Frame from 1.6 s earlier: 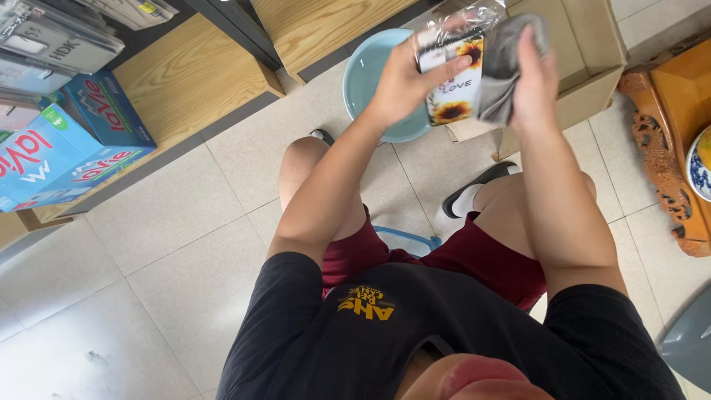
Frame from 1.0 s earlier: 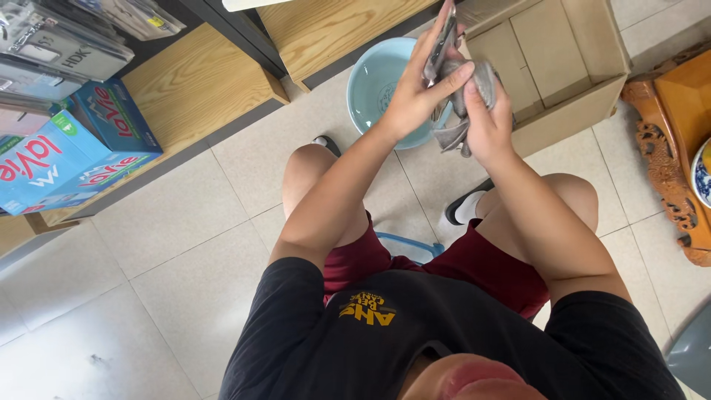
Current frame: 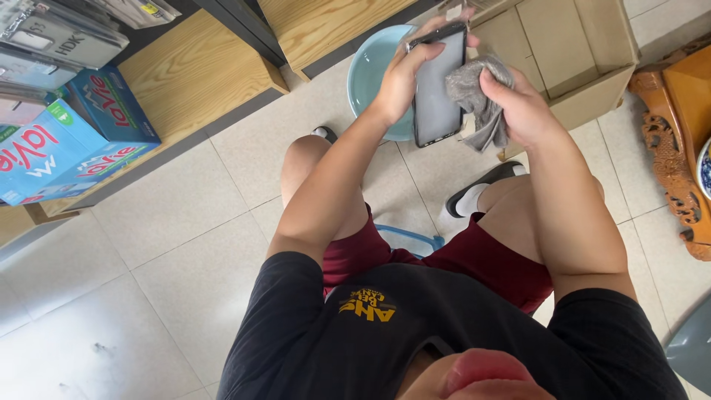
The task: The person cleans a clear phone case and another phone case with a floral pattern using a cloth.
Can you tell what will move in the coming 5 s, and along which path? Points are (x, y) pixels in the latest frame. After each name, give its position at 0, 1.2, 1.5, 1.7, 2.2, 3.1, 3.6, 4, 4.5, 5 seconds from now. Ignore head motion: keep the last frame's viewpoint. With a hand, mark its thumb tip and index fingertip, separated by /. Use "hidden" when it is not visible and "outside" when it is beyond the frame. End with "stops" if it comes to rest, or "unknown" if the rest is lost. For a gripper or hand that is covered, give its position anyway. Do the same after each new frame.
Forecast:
sunflower phone case in clear wrapper: (438, 84) (444, 91) (441, 52) (442, 49) (451, 54) (404, 100) (449, 50) (446, 43) (442, 34) (437, 25)
grey cloth: (480, 98) (485, 91) (497, 63) (487, 65) (507, 52) (440, 79) (557, 39) (479, 51) (450, 66) (500, 70)
left hand: (439, 49)/(468, 13) (462, 68)/(484, 51) (453, 40)/(459, 15) (456, 34)/(462, 8) (463, 54)/(471, 25) (462, 86)/(468, 53) (446, 61)/(463, 22) (481, 79)/(488, 66) (437, 60)/(422, 48) (435, 37)/(450, 10)
right hand: (481, 73)/(467, 71) (478, 80)/(469, 73) (535, 37)/(510, 19) (522, 50)/(508, 32) (551, 41)/(539, 26) (422, 105)/(412, 79) (631, 23)/outside (479, 66)/(475, 20) (447, 90)/(430, 55) (554, 38)/(514, 27)

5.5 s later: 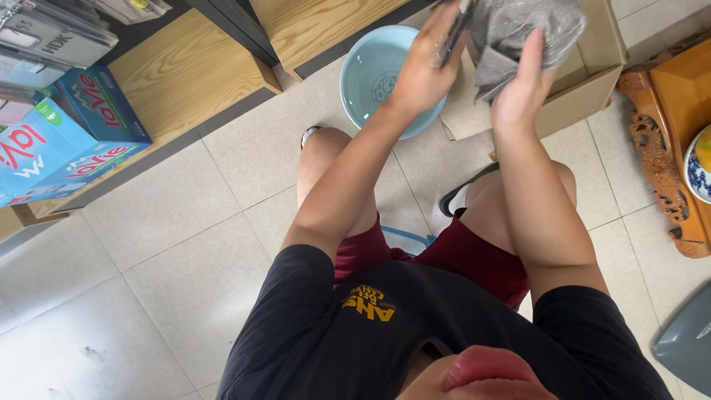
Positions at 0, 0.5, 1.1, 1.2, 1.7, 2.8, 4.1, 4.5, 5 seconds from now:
sunflower phone case in clear wrapper: (451, 37) (449, 30) (447, 23) (442, 34) (418, 67) (456, 45) (441, 118) (475, 74) (407, 45)
grey cloth: (517, 36) (460, 54) (462, 88) (508, 53) (454, 65) (489, 71) (455, 78) (518, 47) (514, 61)
left hand: (463, 33)/(469, 2) (475, 52)/(470, 15) (465, 43)/(450, 21) (448, 36)/(456, 13) (462, 69)/(471, 42) (464, 37)/(415, 4) (459, 93)/(468, 91) (482, 86)/(500, 49) outside
right hand: (540, 35)/(553, 17) (452, 69)/(452, 20) (469, 88)/(444, 62) (537, 56)/(552, 33) (449, 79)/(442, 36) (499, 62)/(490, 41) (450, 89)/(434, 55) (547, 25)/(553, 6) (531, 46)/outside

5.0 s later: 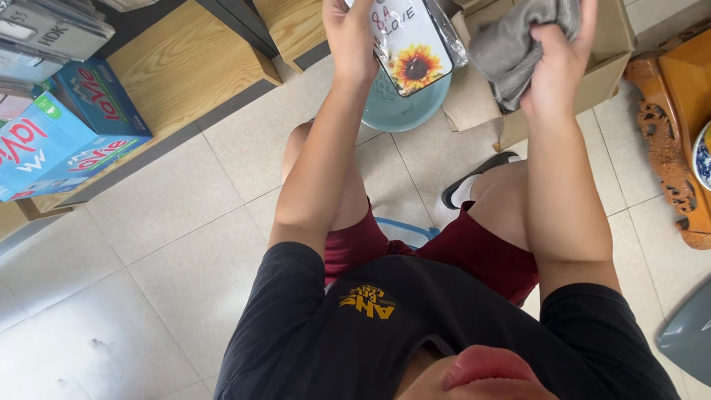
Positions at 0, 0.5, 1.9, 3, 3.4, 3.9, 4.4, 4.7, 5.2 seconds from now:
sunflower phone case in clear wrapper: (404, 31) (426, 64) (427, 82) (430, 32) (431, 34) (432, 34) (435, 40) (456, 54) (456, 63)
grey cloth: (515, 47) (476, 103) (492, 86) (464, 114) (455, 114) (461, 107) (534, 42) (527, 43) (539, 41)
left hand: outside (435, 8)/(433, 21) (460, 33)/(451, 25) (429, 4)/(421, 13) (427, 5)/(418, 19) (426, 3)/(421, 14) (440, 18)/(427, 22) (451, 54)/(449, 49) (455, 19)/outside
right hand: (533, 30)/outside (461, 60)/(463, 75) (494, 36)/(492, 57) (452, 76)/(446, 93) (450, 72)/(452, 101) (453, 67)/(458, 97) (578, 3)/outside (574, 36)/(589, 14) (598, 33)/(614, 25)

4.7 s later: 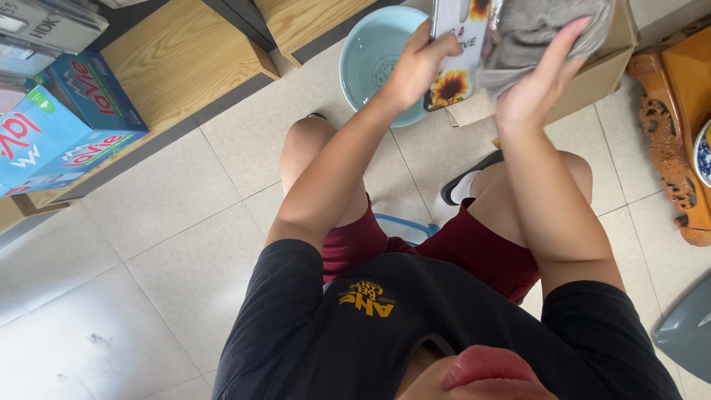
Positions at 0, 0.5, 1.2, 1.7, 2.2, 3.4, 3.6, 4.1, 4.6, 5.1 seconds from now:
sunflower phone case in clear wrapper: (460, 47) (460, 56) (439, 39) (425, 28) (473, 77) (438, 32) (425, 47) (424, 37) (496, 70) (469, 55)
grey cloth: (533, 36) (545, 34) (443, 50) (507, 74) (516, 29) (454, 84) (459, 83) (477, 75) (541, 33) (455, 63)
left hand: (455, 46)/(453, 42) (461, 10)/outside outside outside/(444, 3) (490, 30)/(501, 34) outside/(459, 4) outside/(473, 2) outside/(464, 13) (503, 29)/(525, 11) (436, 3)/(443, 23)
right hand: (582, 29)/(597, 6) (608, 26)/(622, 17) (439, 73)/(437, 23) (550, 53)/(525, 55) (506, 23)/outside (473, 98)/(439, 62) (486, 89)/(444, 60) (517, 61)/(489, 48) (523, 38)/(510, 10) (455, 71)/(432, 41)

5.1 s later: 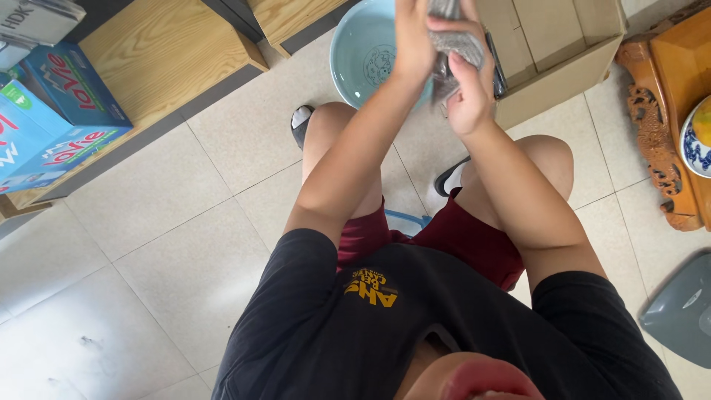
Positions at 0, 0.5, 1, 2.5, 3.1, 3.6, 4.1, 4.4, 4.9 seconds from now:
sunflower phone case in clear wrapper: (466, 41) (440, 26) (463, 20) (439, 15) (470, 35) (485, 39) (487, 44) (474, 37) (504, 50)
grey cloth: (453, 47) (476, 37) (505, 6) (506, 20) (531, 5) (555, 26) (557, 5) (534, 12) outside
left hand: outside/(438, 8) outside/(426, 2) outside outside outside (501, 7)/outside (513, 30)/outside (502, 20)/outside (526, 57)/(502, 29)
right hand: (453, 55)/(429, 25) (505, 3)/outside (495, 11)/outside outside (524, 5)/outside outside (550, 3)/outside (524, 18)/outside outside

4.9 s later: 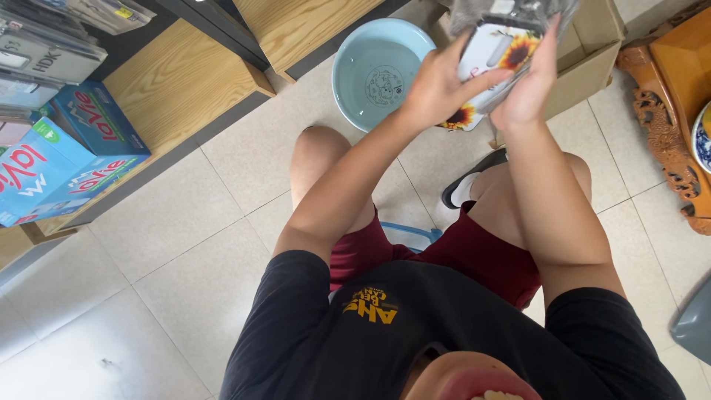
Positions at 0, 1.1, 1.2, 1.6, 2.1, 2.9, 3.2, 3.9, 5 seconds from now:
sunflower phone case in clear wrapper: (487, 71) (425, 21) (432, 33) (445, 48) (451, 34) (419, 33) (429, 34) (468, 53) (477, 71)
grey cloth: (522, 11) (526, 41) (515, 45) (507, 29) (524, 25) (528, 36) (462, 43) (531, 34) (525, 0)
left hand: (506, 76)/(483, 51) (409, 17)/(436, 17) (407, 31)/(449, 40) (419, 45)/(460, 76) (446, 22)/(442, 4) (418, 4)/(396, 24) (433, 10)/(419, 0) (481, 59)/(468, 21) (485, 87)/(479, 46)
right hand: (554, 21)/(517, 1) (590, 8)/outside (567, 7)/outside (464, 40)/(492, 6) (483, 25)/(514, 2) (565, 3)/(587, 0) (448, 58)/(474, 15) (518, 25)/(507, 4) (563, 2)/outside

